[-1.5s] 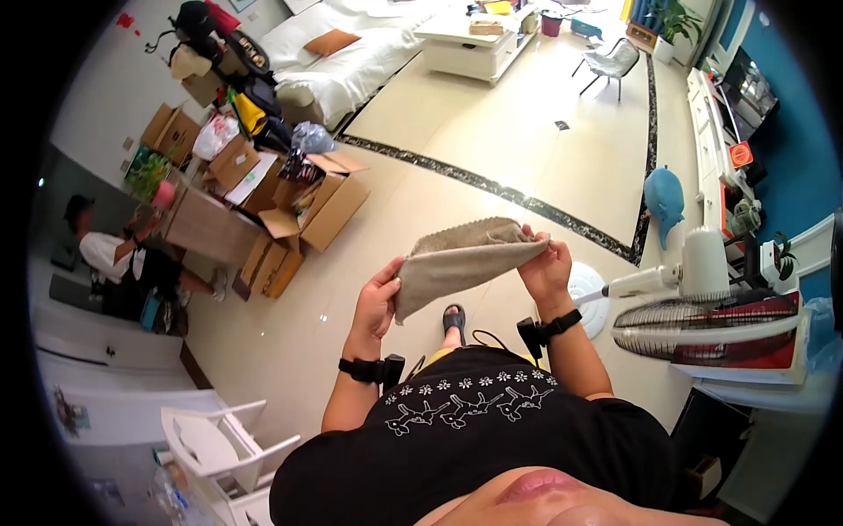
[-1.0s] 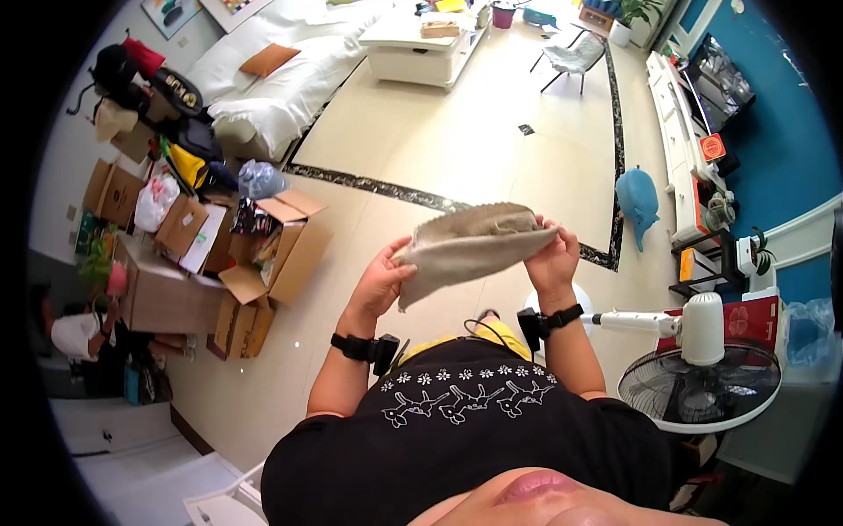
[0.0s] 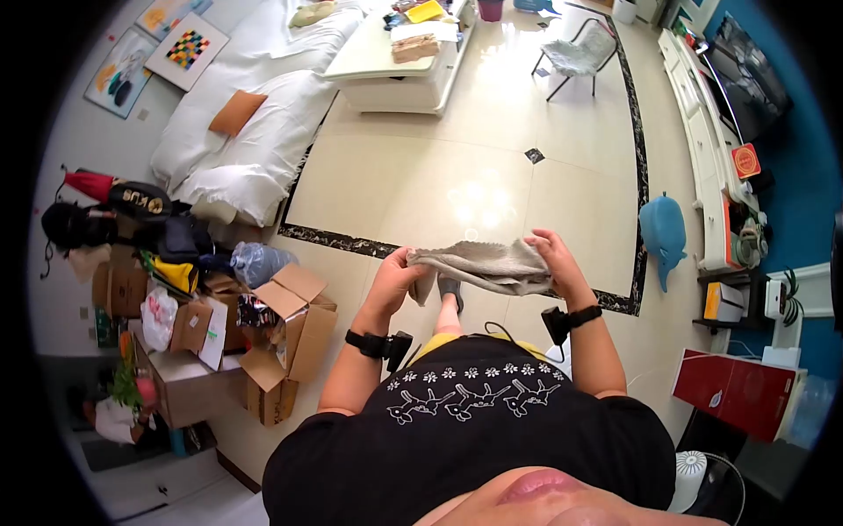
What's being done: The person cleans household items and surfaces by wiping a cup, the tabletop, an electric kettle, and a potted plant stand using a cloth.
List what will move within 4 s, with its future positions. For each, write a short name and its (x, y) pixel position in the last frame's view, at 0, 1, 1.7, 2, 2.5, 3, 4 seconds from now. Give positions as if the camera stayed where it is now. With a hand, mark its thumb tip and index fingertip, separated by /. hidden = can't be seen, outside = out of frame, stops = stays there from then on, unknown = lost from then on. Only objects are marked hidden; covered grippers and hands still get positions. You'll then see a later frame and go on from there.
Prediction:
grey cleaning cloth: (482, 266) (474, 134) (566, 100) (602, 90) (644, 65) (673, 80) (727, 127)
left hand: (428, 263)/(428, 256) (449, 116)/(454, 109) (548, 97)/(537, 100) (578, 82)/(570, 90) (629, 50)/(632, 54) (664, 59)/(670, 63) (721, 111)/(724, 116)
right hand: (536, 240)/(536, 231) (512, 168)/(520, 140) (607, 105)/(608, 98) (640, 97)/(646, 97) (674, 92)/(680, 92) (691, 116)/(701, 114) (737, 151)/(741, 153)

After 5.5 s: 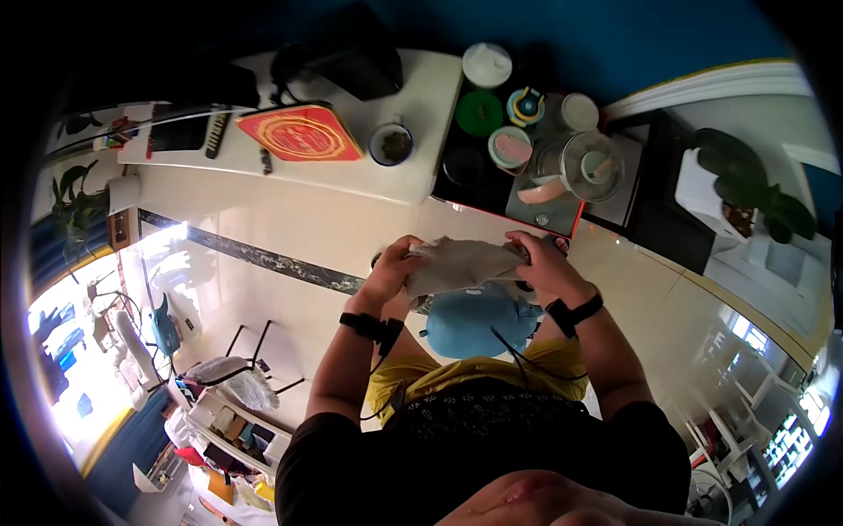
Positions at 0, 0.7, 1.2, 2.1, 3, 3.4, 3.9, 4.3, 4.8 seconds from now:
grey cleaning cloth: (461, 264) (469, 243) (437, 273) (345, 205) (305, 173) (302, 169) (408, 209) (427, 200) (476, 242)
red square tin with gold pattern: (299, 134) (299, 134) (299, 134) (302, 145) (266, 125) (259, 127) stops
white enamel cup with blue rim: (391, 145) (391, 145) (391, 145) (391, 145) (391, 145) (391, 145) (391, 145) (390, 143) (422, 224)
left hand: (425, 256)/(425, 249) (451, 238)/(450, 227) (398, 280)/(401, 253) (312, 198)/(300, 177) (275, 172)/(256, 160) (272, 173)/(262, 161) (390, 191)/(363, 159) (409, 154)/(368, 133) (429, 230)/(403, 200)
right hand: (516, 265)/(509, 233) (506, 250)/(491, 230) (501, 266)/(502, 246) (358, 204)/(355, 173) (313, 163)/(320, 116) (314, 160)/(315, 115) (442, 229)/(434, 214) (460, 230)/(458, 203) (509, 221)/(505, 214)

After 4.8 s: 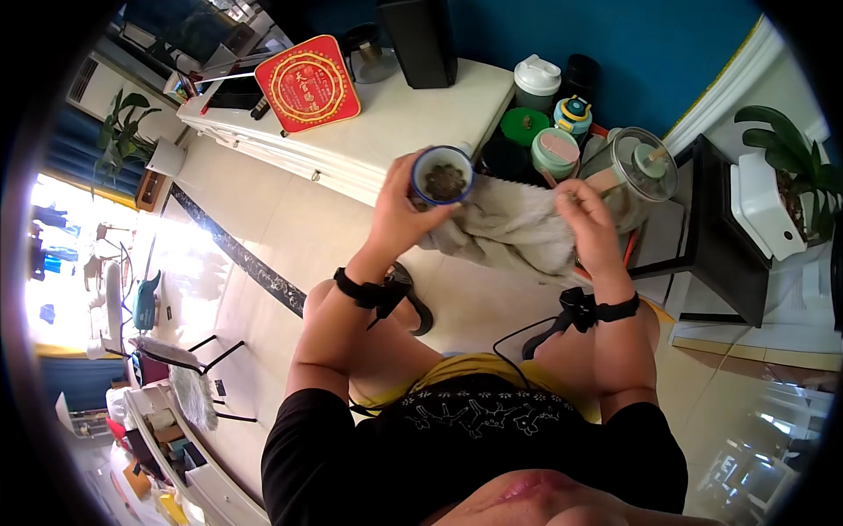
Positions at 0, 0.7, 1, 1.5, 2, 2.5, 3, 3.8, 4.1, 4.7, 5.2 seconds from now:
grey cleaning cloth: (507, 227) (526, 216) (502, 235) (544, 210) (520, 221) (521, 222) (486, 241) (481, 220) (472, 219) (476, 214) (478, 217)
white enamel cup with blue rim: (443, 179) (492, 235) (496, 255) (497, 236) (498, 242) (482, 212) (459, 197) (413, 153) (393, 144) (418, 140) (419, 141)
left hand: (449, 200)/(427, 149) (492, 265)/(493, 202) (495, 279)/(496, 218) (494, 267)/(495, 206) (494, 274)/(495, 212) (489, 246)/(473, 182) (474, 231)/(451, 172) (418, 169)/(389, 135) (395, 151)/(372, 125) (427, 151)/(401, 129) (431, 154)/(401, 129)
right hand: (553, 200)/(548, 195) (540, 217)/(543, 181) (505, 222)/(496, 211) (568, 187)/(553, 174) (524, 206)/(504, 208) (541, 194)/(523, 179) (509, 216)/(493, 199) (533, 201)/(514, 182) (522, 203)/(501, 183) (527, 191)/(509, 173) (525, 200)/(510, 181)

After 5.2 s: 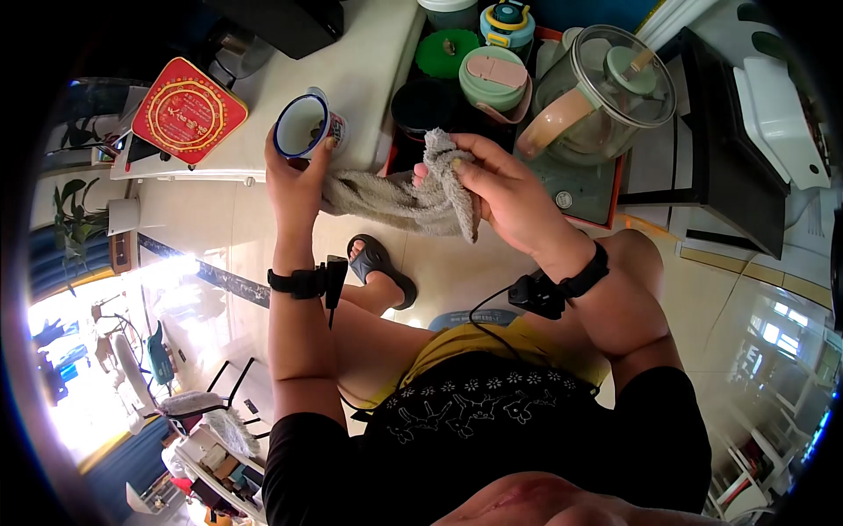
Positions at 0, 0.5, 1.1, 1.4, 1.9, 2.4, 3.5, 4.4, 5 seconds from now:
grey cleaning cloth: (408, 197) (407, 198) (408, 183) (412, 168) (378, 144) (378, 144) (379, 144) (316, 170) (315, 162)
white enamel cup with blue rim: (308, 128) (308, 127) (309, 127) (305, 123) (304, 121) (305, 122) (298, 130) (250, 140) (260, 136)
left hand: (329, 137)/(288, 120) (329, 139)/(289, 120) (325, 142)/(289, 119) (322, 139)/(286, 113) (326, 137)/(287, 118) (327, 139)/(290, 116) (321, 144)/(281, 125) (268, 145)/(241, 144) (278, 146)/(247, 139)
right hand: (459, 164)/(434, 141) (458, 165)/(435, 142) (464, 156)/(454, 128) (493, 121)/(480, 100) (433, 154)/(406, 112) (436, 154)/(410, 113) (443, 146)/(425, 143) (336, 179)/(332, 137) (320, 167)/(331, 116)

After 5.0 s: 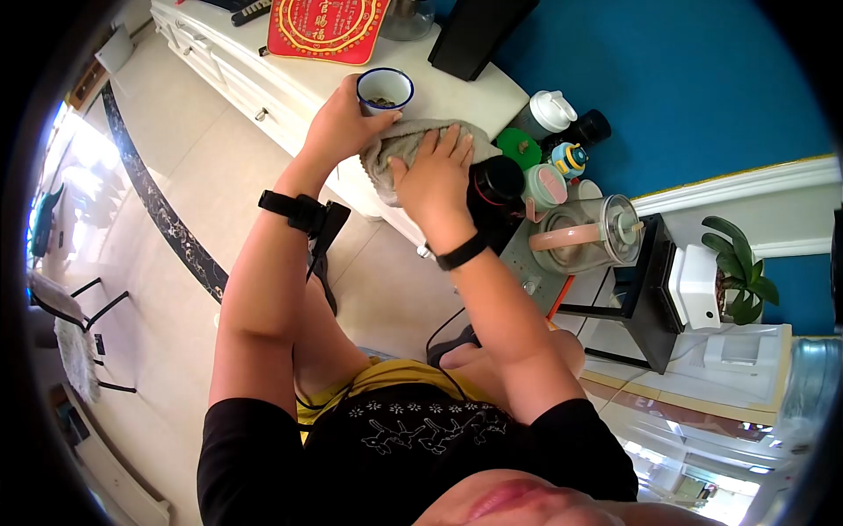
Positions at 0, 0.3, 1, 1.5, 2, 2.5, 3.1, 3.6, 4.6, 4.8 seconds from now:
grey cleaning cloth: (402, 151) (400, 149) (410, 146) (412, 156) (411, 175) (480, 228) (488, 245) (520, 224) (500, 243) (504, 229)
white enamel cup with blue rim: (385, 93) (385, 91) (379, 80) (397, 96) (410, 108) (464, 172) (483, 198) (472, 191) (484, 196) (477, 187)
left hand: (396, 115)/(365, 83) (399, 113)/(367, 85) (395, 100)/(364, 71) (408, 119)/(380, 82) (420, 136)/(390, 96) (468, 205)/(457, 147) (485, 244)/(478, 167) (472, 231)/(464, 150) (489, 246)/(466, 157) (484, 228)/(454, 138)
right hand: (399, 158)/(439, 130) (392, 161)/(410, 129) (403, 113)/(429, 90) (398, 161)/(428, 126) (425, 198)/(420, 180) (504, 247)/(514, 223) (486, 244)/(511, 200) (522, 251)/(544, 204) (513, 231)/(506, 215) (523, 225)/(513, 214)

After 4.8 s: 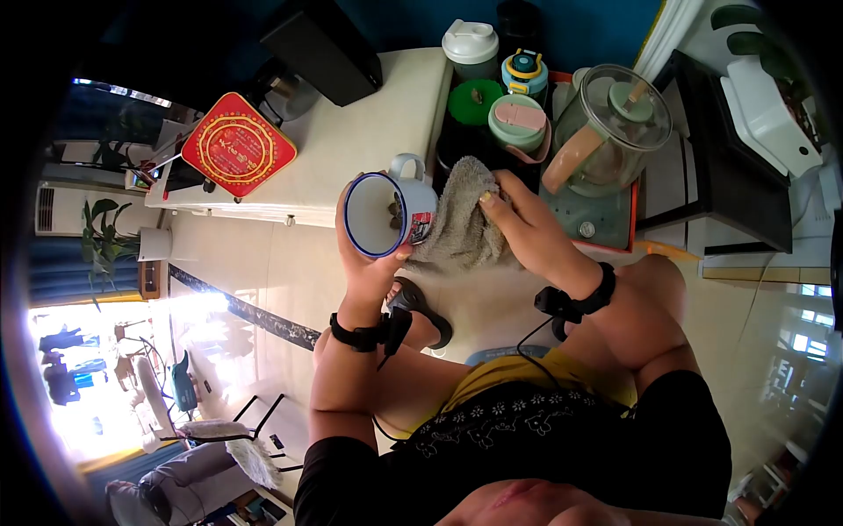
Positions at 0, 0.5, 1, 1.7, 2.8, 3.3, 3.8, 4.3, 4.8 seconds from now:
grey cleaning cloth: (461, 220) (481, 234) (503, 239) (439, 223) (432, 235) (403, 214) (386, 165) (347, 113) (351, 113)
white enamel cup with blue rim: (390, 213) (427, 231) (451, 239) (349, 174) (333, 164) (298, 147) stops
left hand: (413, 249)/(357, 179) (450, 274)/(416, 191) (479, 279)/(435, 201) (375, 190)/(330, 161) (393, 197)/(381, 181) (344, 166)/(325, 155) (368, 187)/(358, 166) (352, 145)/(331, 123) (370, 166)/(344, 131)
right hand: (482, 200)/(476, 189) (477, 207)/(465, 175) (489, 209)/(481, 184) (468, 229)/(477, 162) (452, 252)/(431, 205) (417, 229)/(402, 181) (400, 152)/(389, 111) (349, 99)/(338, 68) (373, 128)/(373, 116)

